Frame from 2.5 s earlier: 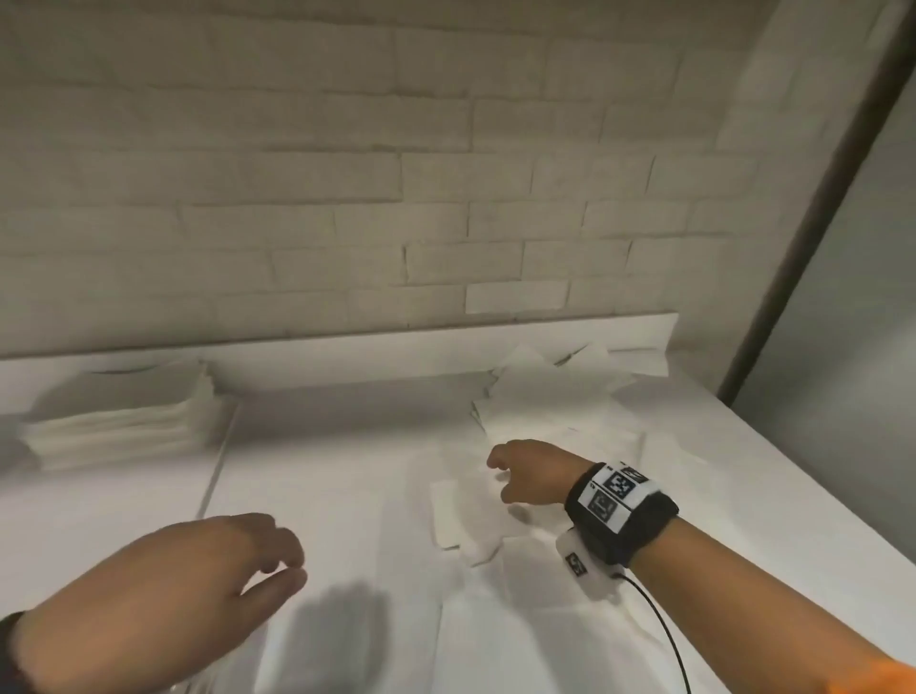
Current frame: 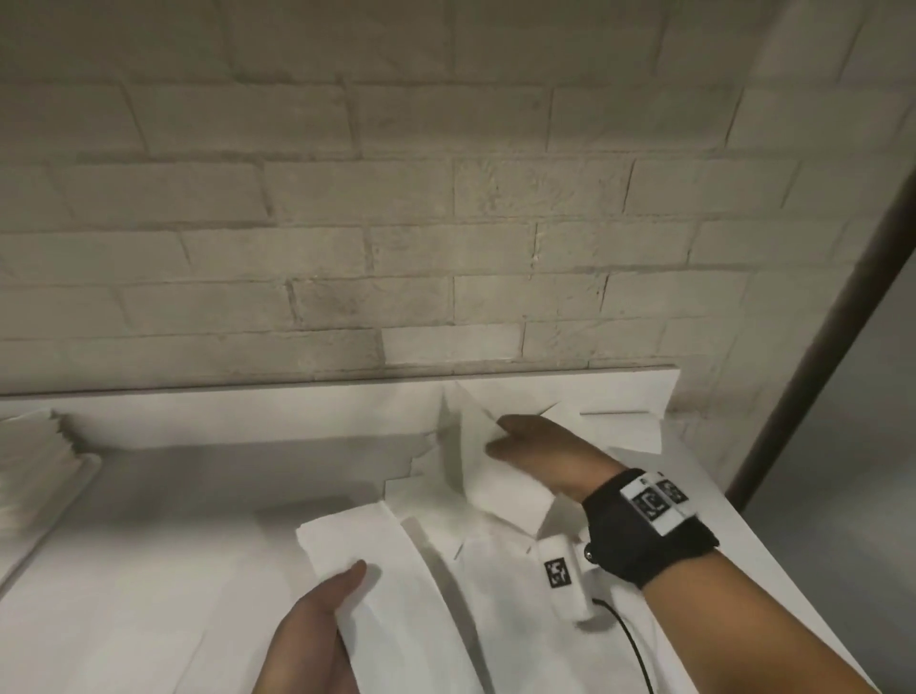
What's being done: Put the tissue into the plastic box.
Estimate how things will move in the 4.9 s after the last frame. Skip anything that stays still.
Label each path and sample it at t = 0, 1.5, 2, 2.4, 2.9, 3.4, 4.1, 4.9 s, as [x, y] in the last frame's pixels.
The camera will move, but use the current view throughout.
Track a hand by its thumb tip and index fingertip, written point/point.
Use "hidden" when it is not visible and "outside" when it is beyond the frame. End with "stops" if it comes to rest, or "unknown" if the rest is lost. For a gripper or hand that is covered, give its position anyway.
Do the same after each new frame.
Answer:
stack of white tissues: hidden hidden hidden hidden outside outside [438, 680] [365, 647]
white tissue sheet: hidden hidden hidden [535, 511] [619, 486] hidden hidden hidden

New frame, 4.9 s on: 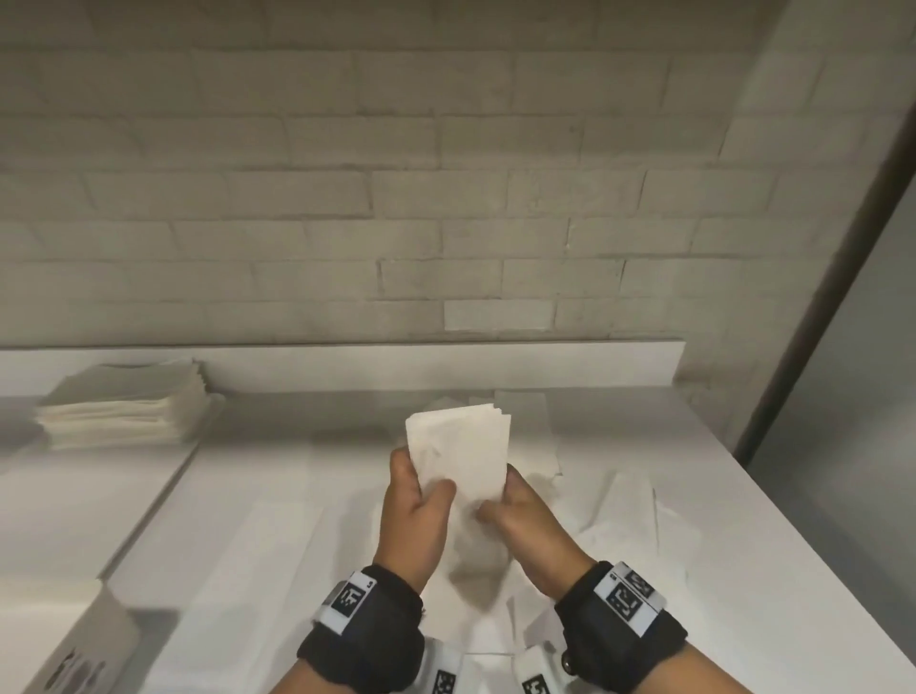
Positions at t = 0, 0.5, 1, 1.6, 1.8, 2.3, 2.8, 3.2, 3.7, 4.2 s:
stack of white tissues: [461, 479] [320, 514] [182, 560] [45, 660] [72, 689] [102, 692] [138, 672] [157, 669] [256, 658] [297, 692]
left hand: [447, 487]/[437, 455] [289, 433]/[262, 418] [94, 414]/[72, 381] [62, 549]/outside [81, 576]/[32, 481] [104, 565]/[104, 547] [101, 575]/[185, 530] [199, 564]/[187, 472] outside/[230, 612] [235, 657]/[212, 659]
right hand: [477, 512]/[463, 470] [340, 511]/[331, 469] [205, 538]/[205, 520] [93, 606]/[98, 571] [100, 561]/[143, 532] [156, 574]/[162, 552] [175, 580]/[200, 549] [232, 600]/[277, 486] [381, 594]/[380, 545] [368, 693]/[443, 573]

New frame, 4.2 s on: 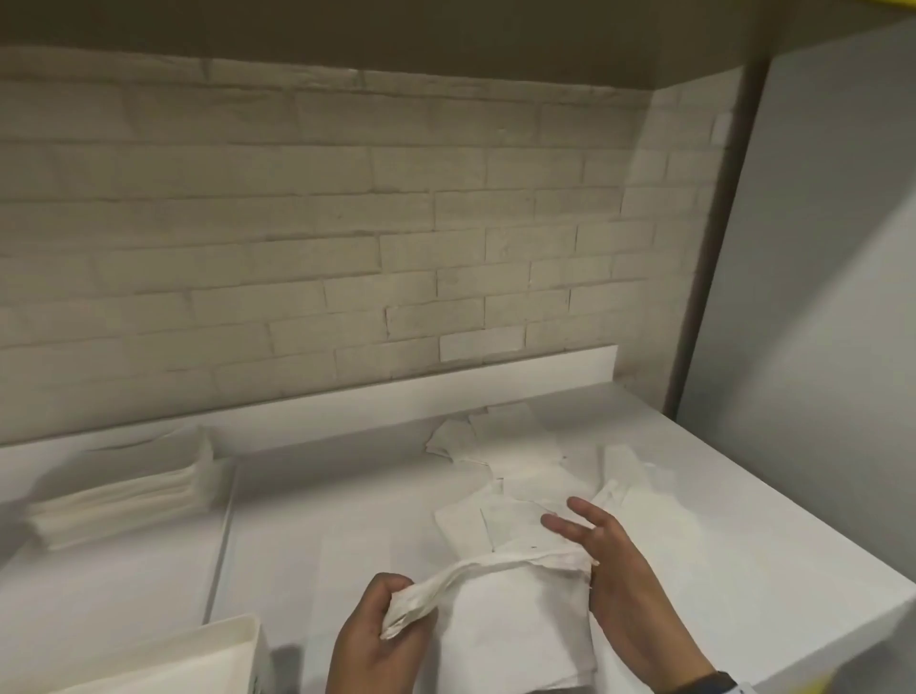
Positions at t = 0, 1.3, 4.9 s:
stack of white tissues: [501, 608] [138, 618] hidden
left hand: [426, 616]/[421, 614] [31, 624]/outside [481, 472]/[488, 464]
right hand: [585, 555]/[559, 510] [248, 593]/[252, 538] [548, 371]/[534, 372]

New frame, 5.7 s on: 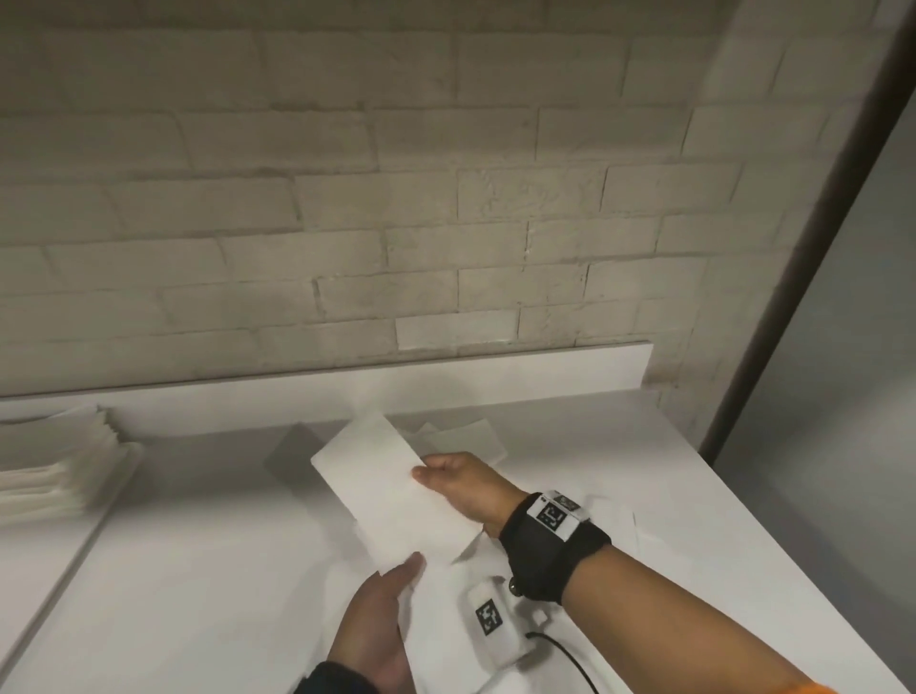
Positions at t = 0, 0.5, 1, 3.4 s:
stack of white tissues: [444, 630] [390, 536] [410, 589] hidden
left hand: [431, 556]/[455, 536] [385, 546]/[433, 537] [334, 594]/[388, 537] unknown
right hand: [416, 469]/[408, 482] [451, 560]/[439, 548] [602, 537]/[630, 538] unknown

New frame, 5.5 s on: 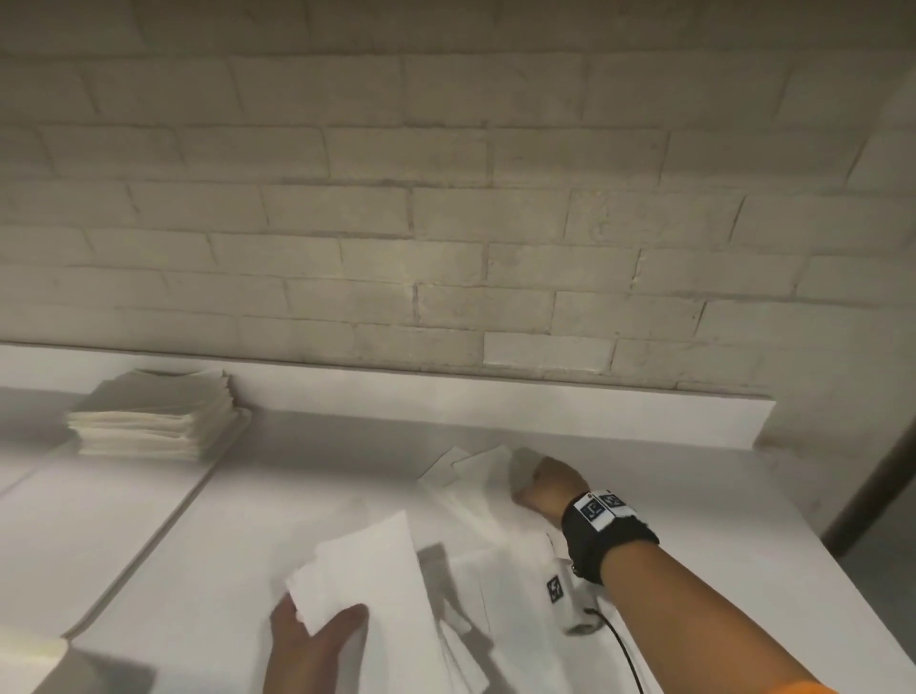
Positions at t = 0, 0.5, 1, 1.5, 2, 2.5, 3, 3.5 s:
stack of white tissues: hidden [231, 592] outside outside outside outside outside outside

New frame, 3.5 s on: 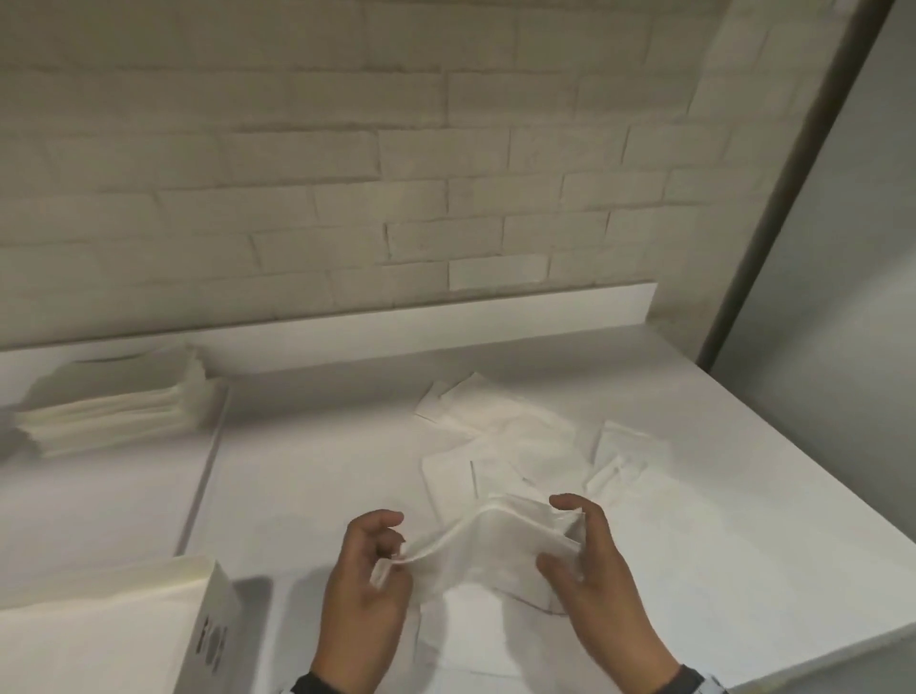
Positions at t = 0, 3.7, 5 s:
white tissues: hidden [494, 365] [360, 474]
left hand: [405, 582]/[407, 526] [485, 393]/[457, 385] [329, 448]/[351, 439]
right hand: [546, 564]/[552, 510] [511, 353]/[505, 351] [524, 431]/[515, 426]

